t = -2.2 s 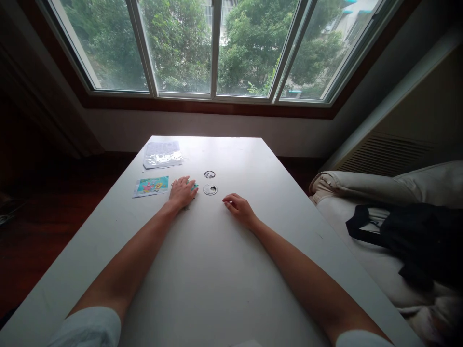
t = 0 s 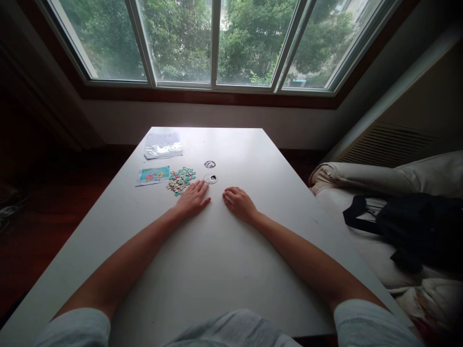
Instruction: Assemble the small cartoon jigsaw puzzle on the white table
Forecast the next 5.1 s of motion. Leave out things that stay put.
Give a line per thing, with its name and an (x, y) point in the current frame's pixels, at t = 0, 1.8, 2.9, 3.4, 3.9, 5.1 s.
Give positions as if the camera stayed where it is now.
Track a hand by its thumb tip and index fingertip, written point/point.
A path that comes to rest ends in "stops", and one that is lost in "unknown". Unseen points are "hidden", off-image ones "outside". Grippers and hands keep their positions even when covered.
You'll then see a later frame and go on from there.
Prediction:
left hand: (210, 199)/(208, 186) (210, 200)/(213, 196) (210, 200)/(214, 195) (210, 200)/(214, 195) (208, 200)/(212, 192) (209, 205)/(207, 189)

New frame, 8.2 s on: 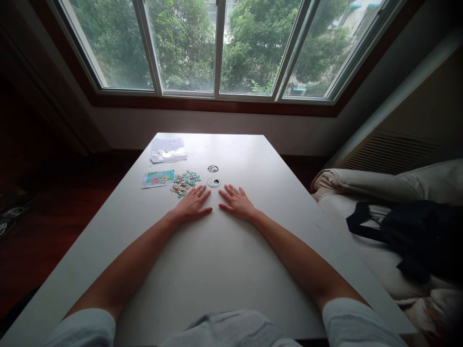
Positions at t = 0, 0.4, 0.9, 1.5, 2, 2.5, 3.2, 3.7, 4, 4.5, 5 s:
pile of small colorful jigsaw pieces: (185, 183) (185, 183) (185, 183) (185, 183) (185, 183) (185, 183) (188, 181) (190, 180) (193, 180) (203, 193) (209, 198)

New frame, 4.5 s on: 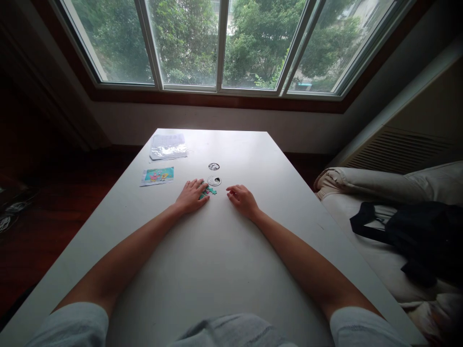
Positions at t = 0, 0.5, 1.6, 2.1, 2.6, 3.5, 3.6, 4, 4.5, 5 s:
pile of small colorful jigsaw pieces: (202, 192) (209, 197) stops
left hand: (209, 197)/(209, 186) (214, 193)/(216, 188) (204, 197)/(204, 185) (208, 201)/(209, 187) (201, 193)/(207, 190) (205, 189)/(206, 191) (205, 188)/(206, 190) (201, 189)/(203, 190) (204, 205)/(204, 199) (203, 199)/(203, 200)
right hand: (229, 194)/(226, 192) (225, 199)/(222, 192) (220, 203)/(217, 189) (220, 203)/(218, 188) (216, 206)/(211, 198) (219, 195)/(218, 195) (219, 194)/(219, 195) (222, 195)/(220, 195) (220, 200)/(219, 198) (217, 204)/(213, 201)

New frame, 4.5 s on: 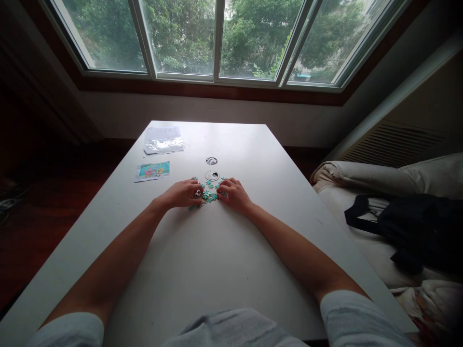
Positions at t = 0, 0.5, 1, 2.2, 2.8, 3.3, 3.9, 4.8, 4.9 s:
left hand: (202, 201)/(202, 195) (200, 195)/(201, 196) (198, 190)/(198, 191) (202, 190)/(201, 193) (202, 191)/(201, 190) (205, 194)/(202, 193) (198, 204)/(197, 201) stops
right hand: (218, 196)/(217, 194) (215, 200)/(211, 197) (214, 200)/(211, 198) (218, 196)/(215, 197) (213, 204)/(210, 202) (218, 193)/(217, 195) (214, 199)/(211, 197) (204, 207)/(203, 204) (204, 206)/(204, 204)

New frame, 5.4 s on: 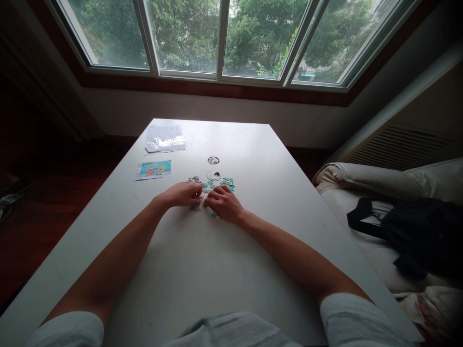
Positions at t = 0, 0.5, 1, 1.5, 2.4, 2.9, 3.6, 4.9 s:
left hand: (199, 203)/(197, 198) (198, 201)/(196, 199) (197, 201)/(195, 200) (198, 201)/(197, 200) (184, 182)/(184, 182) (182, 186)/(183, 184) (195, 187)/(193, 189) (196, 192)/(195, 193)
right hand: (209, 203)/(207, 205) (218, 195)/(218, 196) (211, 203)/(207, 199) (211, 203)/(209, 203) (240, 182)/(239, 184) (236, 186)/(238, 185) (211, 206)/(204, 204) (209, 208)/(204, 204)

